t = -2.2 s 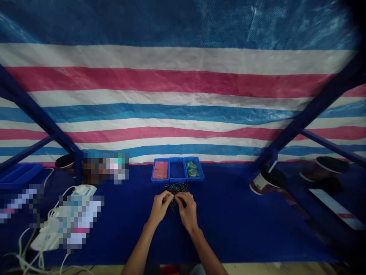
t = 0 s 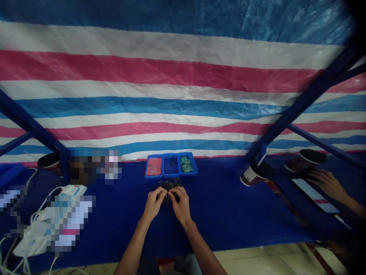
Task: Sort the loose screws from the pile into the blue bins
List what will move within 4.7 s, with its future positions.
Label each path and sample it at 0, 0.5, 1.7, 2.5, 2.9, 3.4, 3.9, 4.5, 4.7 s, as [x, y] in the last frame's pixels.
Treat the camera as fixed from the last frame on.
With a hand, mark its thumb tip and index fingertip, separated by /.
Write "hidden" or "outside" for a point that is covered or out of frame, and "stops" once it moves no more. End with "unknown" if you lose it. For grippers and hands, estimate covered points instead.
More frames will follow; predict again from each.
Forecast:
left hand: [166, 191]/[166, 197] [167, 192]/[167, 197] [167, 191]/[166, 199] [167, 191]/[166, 198] [168, 190]/[166, 199] [168, 185]/[168, 189] stops

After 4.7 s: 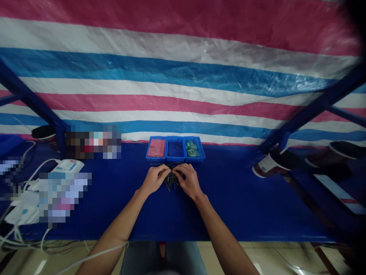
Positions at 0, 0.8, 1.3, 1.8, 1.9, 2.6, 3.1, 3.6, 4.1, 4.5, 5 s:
right hand: [174, 171]/[172, 172] [168, 164]/[166, 165] [173, 171]/[170, 172] [175, 173]/[173, 171] [175, 172]/[173, 171] [175, 173]/[173, 174] [176, 172]/[174, 176] [174, 173]/[173, 174] [175, 173]/[174, 178] [173, 174]/[172, 175] [176, 172]/[178, 182]

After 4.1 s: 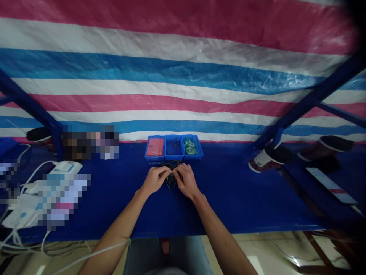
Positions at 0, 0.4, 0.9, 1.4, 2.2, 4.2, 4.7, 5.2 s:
small bunch of dark screws: [173, 171] [172, 171] [174, 170] [182, 152] hidden hidden hidden hidden
left hand: [171, 171]/[170, 176] [169, 170]/[167, 177] [170, 170]/[167, 179] [164, 165]/[165, 173] [165, 166]/[166, 172] [167, 167]/[168, 168] [167, 167]/[168, 167] [168, 168]/[172, 168]
right hand: [174, 171]/[174, 176] [172, 172]/[171, 173] [175, 170]/[178, 179] [182, 153]/[180, 153] [188, 165]/[184, 162] unknown

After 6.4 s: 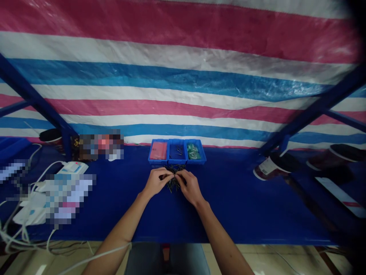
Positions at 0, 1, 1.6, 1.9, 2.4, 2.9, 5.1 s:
right hand: [177, 176]/[175, 176] [178, 174]/[174, 173] [179, 174]/[175, 175] [179, 174]/[175, 175] [179, 174]/[175, 175] [179, 174]/[175, 175] [154, 213]/[155, 215]

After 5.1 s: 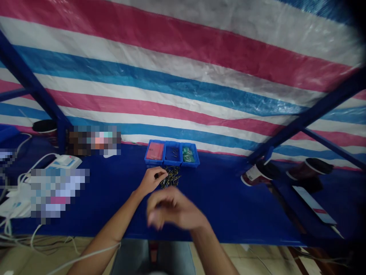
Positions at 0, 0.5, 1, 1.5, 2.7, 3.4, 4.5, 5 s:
right hand: [151, 207]/[151, 210] [172, 173]/[170, 176] [172, 175]/[170, 176] [171, 176]/[169, 177] [171, 177]/[169, 177] [172, 175]/[169, 177] [171, 177]/[170, 175] [172, 175]/[170, 178]

